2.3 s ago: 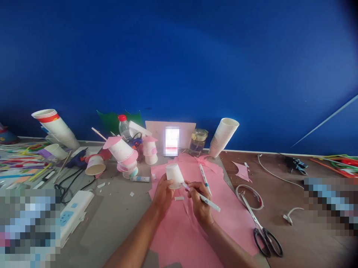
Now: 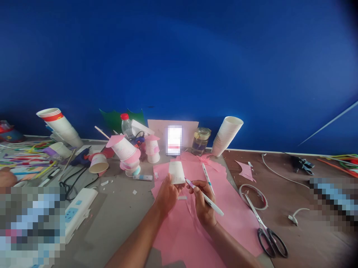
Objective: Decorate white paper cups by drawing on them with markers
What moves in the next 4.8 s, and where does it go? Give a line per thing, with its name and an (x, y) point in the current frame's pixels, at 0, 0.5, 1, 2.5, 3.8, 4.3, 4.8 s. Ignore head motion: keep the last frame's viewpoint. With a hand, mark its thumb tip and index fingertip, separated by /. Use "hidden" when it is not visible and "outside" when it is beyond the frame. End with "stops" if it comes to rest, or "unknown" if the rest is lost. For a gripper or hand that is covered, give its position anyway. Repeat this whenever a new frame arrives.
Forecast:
white marker with purple tip: (205, 198) (206, 197) (199, 204) (203, 196) stops
right hand: (196, 186)/(192, 186) (197, 186)/(193, 185) (191, 193)/(187, 186) (195, 185)/(191, 185) stops

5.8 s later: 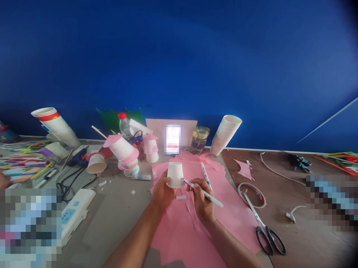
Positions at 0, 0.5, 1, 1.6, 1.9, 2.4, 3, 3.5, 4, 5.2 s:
white marker with purple tip: (204, 194) (205, 192) (197, 215) (196, 210) (197, 208) (197, 204) stops
left hand: (172, 178)/(175, 167) (171, 177)/(174, 167) (171, 175)/(172, 170) (174, 176)/(175, 167) (174, 175)/(175, 170) (174, 176)/(176, 170) (174, 177)/(178, 174) stops
right hand: (194, 183)/(190, 184) (197, 181)/(192, 184) (186, 200)/(181, 196) (185, 196)/(182, 191) (186, 194)/(183, 190) (188, 191)/(184, 187) stops

